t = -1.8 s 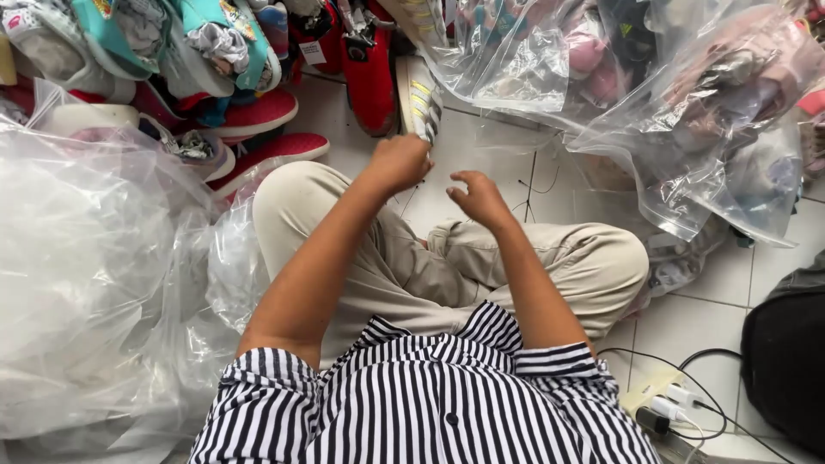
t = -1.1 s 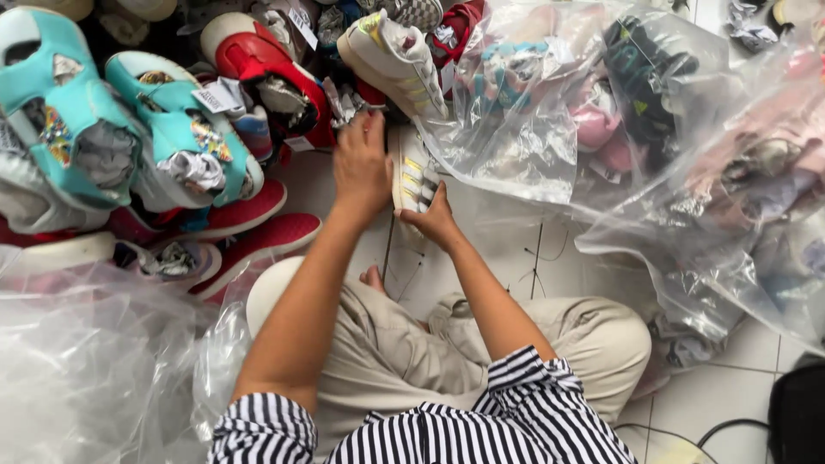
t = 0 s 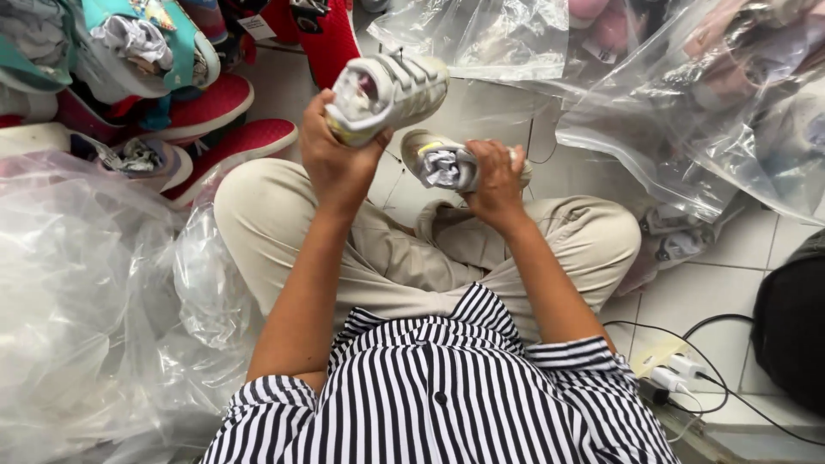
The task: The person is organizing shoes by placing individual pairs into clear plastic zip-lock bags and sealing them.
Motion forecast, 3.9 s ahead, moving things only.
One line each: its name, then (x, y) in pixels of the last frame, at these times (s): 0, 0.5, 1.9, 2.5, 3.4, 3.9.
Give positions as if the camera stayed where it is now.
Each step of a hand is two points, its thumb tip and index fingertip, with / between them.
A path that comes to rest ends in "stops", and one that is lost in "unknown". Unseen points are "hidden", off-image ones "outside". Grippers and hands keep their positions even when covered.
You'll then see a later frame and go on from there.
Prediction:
white velcro sneaker with paper tag: (387, 95) (428, 145) (427, 166) stops
clear zip-lock bag: hidden hidden hidden outside (442, 153) (446, 131)
left hand: (387, 132)/(327, 98) (425, 198)/(411, 168) (164, 174)/(134, 165) (34, 253)/outside (445, 239)/(458, 236) (384, 187)/(377, 178)
right hand: (460, 189)/(469, 145) (469, 178)/(450, 158) (324, 175)/(298, 153) (97, 241)/(75, 210) (543, 146)/(543, 127) (512, 165)/(510, 161)

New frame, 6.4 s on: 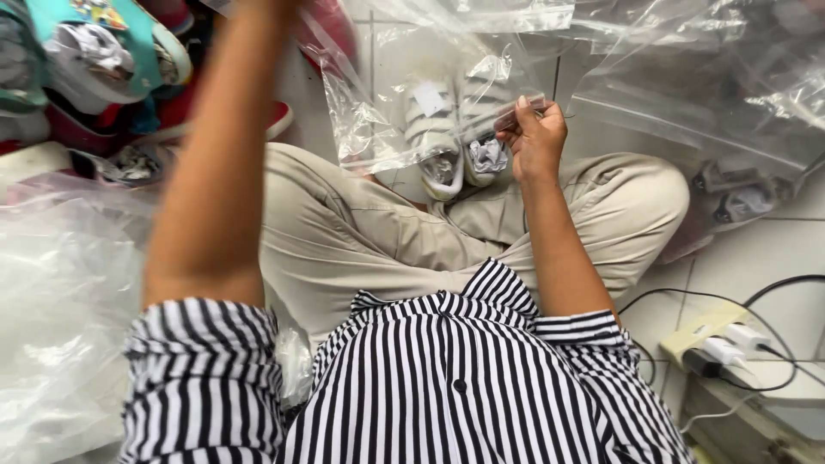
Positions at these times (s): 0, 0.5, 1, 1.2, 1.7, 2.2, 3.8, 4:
white velcro sneaker with white paper stuffing: (486, 122) (479, 133) (568, 241) (595, 264) (529, 236) (473, 175) (467, 19) (461, 42)
clear zip-lock bag: (419, 77) (413, 107) (431, 90) (423, 93) (421, 113) (437, 150) (434, 98) (436, 107)
left hand: (457, 98)/(430, 32) (448, 142)/(439, 123) (442, 135)/(428, 135) (442, 129)/(442, 135) (429, 134)/(445, 113) (508, 204)/(525, 181) (373, 126)/(380, 105) (378, 123)/(377, 91)
right hand: (526, 98)/(533, 104) (460, 183)/(499, 136) (621, 302)/(641, 241) (657, 347)/(685, 282) (562, 312)/(607, 261) (496, 248)/(540, 221) (477, 62)/(481, 68) (472, 115)/(490, 93)

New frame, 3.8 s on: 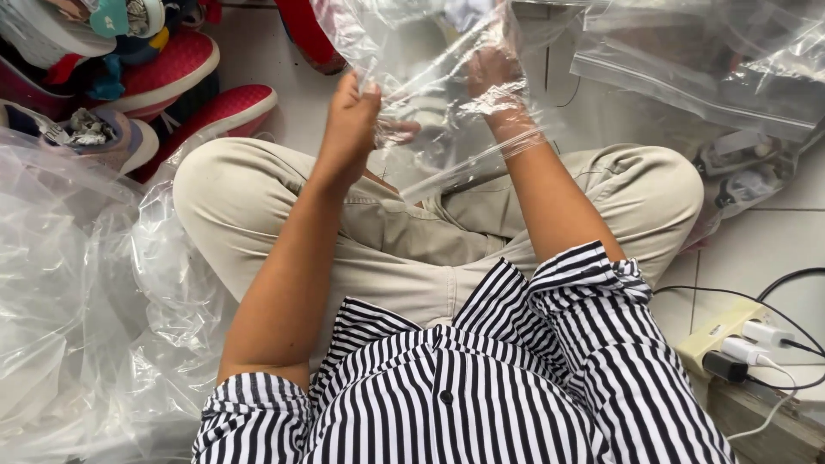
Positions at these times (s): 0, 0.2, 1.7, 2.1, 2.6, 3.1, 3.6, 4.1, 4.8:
white velcro sneaker with white paper stuffing: (458, 23) (455, 37) (438, 42) (438, 42) (438, 42) (438, 42) (438, 42) (464, 58) (519, 77)
white velcro sneaker with paper tag: hidden hidden (569, 252) (510, 215) (413, 112) (375, 35) (388, 43) (391, 48) (423, 101)
clear zip-lock bag: (432, 84) (435, 89) (432, 98) (428, 90) (418, 84) (417, 73) (435, 79) (445, 74) (481, 76)
left hand: (377, 82)/(383, 66) (381, 83)/(379, 57) (421, 131)/(373, 106) (426, 132)/(390, 131) (436, 143)/(384, 145) (446, 183)/(400, 156) (462, 185)/(399, 153) (341, 127)/(327, 85) (253, 16)/(234, 74)
right hand: (469, 63)/(473, 68) (468, 108)/(484, 88) (629, 310)/(643, 273) (568, 256)/(582, 224) (450, 172)/(469, 147) (396, 92)/(419, 85) (541, 129)/(572, 101) (588, 108)/(583, 93) (741, 26)/(766, 48)

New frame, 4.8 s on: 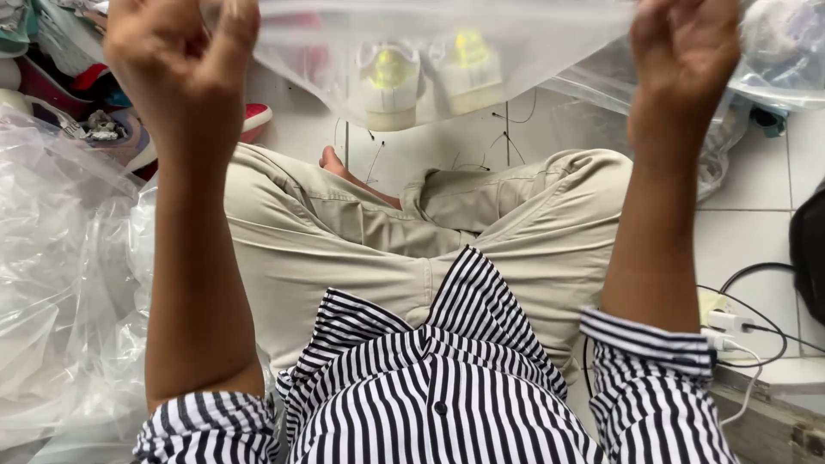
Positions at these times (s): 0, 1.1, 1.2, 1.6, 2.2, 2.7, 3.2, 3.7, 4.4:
white velcro sneaker with white paper stuffing: (467, 67) (441, 95) stops
white velcro sneaker with paper tag: (389, 77) (391, 100) stops
clear zip-lock bag: (432, 54) (405, 115) stops
left hand: (258, 6)/(241, 51) (465, 150)/(457, 145) (463, 151)/(459, 142) (462, 145)/(458, 149) (460, 144)/(459, 149) (461, 150)/(456, 150) (476, 155)/(472, 156) stops
right hand: (619, 19)/(638, 32) (497, 130)/(499, 119) (507, 123)/(503, 119) (497, 137)/(495, 148) (490, 146)/(491, 149) (491, 148)/(492, 150) (490, 151)/(491, 154) (494, 152)/(495, 154) (495, 148)/(498, 153)

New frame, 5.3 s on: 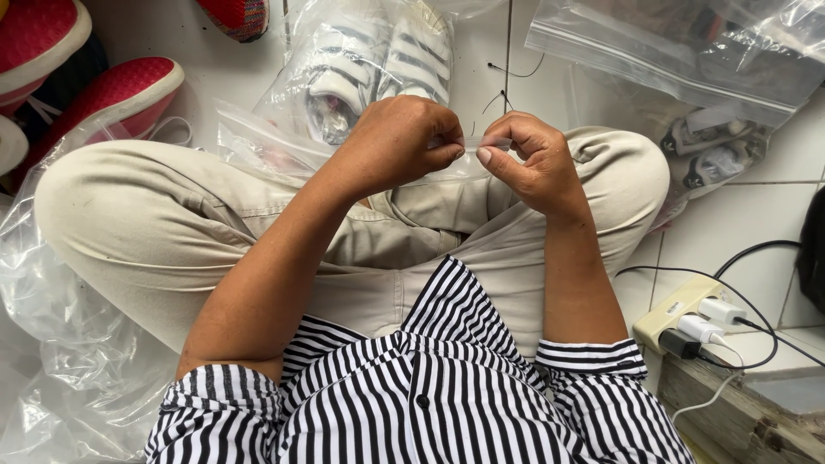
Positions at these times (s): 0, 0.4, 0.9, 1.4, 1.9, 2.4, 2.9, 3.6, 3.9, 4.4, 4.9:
left hand: (454, 147)/(449, 150) (439, 150)/(432, 144) (442, 151)/(434, 152) (444, 146)/(440, 148) (430, 147)/(425, 149) (430, 157)/(426, 156) (433, 156)/(430, 159) (439, 154)/(430, 160) (440, 160)/(429, 166) stops
right hand: (477, 150)/(478, 150) (488, 145)/(489, 143) (468, 145)/(471, 149) (472, 141)/(474, 148) (463, 152)/(467, 140) (462, 158)/(467, 156) (461, 154)/(468, 157) (462, 155)/(472, 155) (454, 163)/(462, 161) stops

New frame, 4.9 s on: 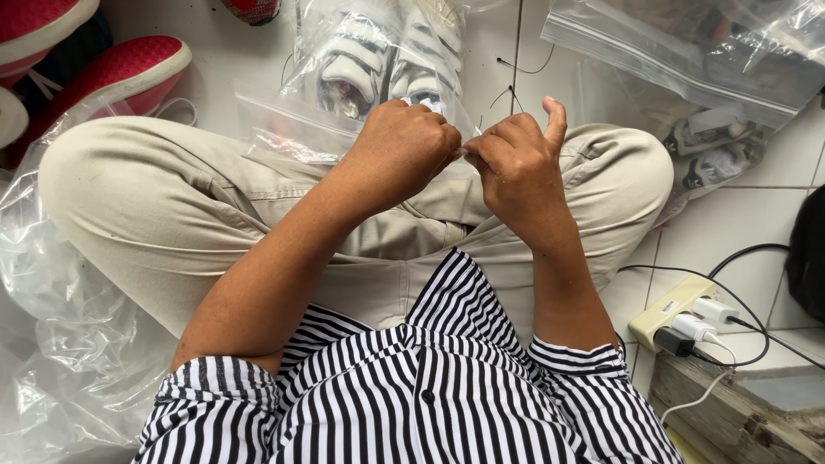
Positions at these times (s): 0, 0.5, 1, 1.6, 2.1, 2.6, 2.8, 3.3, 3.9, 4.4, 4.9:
left hand: (445, 145)/(437, 154) (451, 147)/(442, 150) (426, 147)/(421, 141) (422, 129)/(413, 156) (399, 128)/(389, 145) (398, 130)/(385, 148) (390, 126)/(379, 151) (390, 128)/(384, 149) (385, 130)/(384, 136) (376, 118)/(370, 139) (355, 123)/(344, 130)
right hand: (465, 151)/(471, 151) (465, 150)/(471, 151) (472, 147)/(477, 146) (467, 142)/(458, 148) (464, 143)/(458, 145) (444, 137)/(433, 146) (443, 135)/(432, 145) (443, 134)/(434, 144) (426, 139)/(419, 139) (430, 130)/(419, 138) (394, 141)/(394, 126)

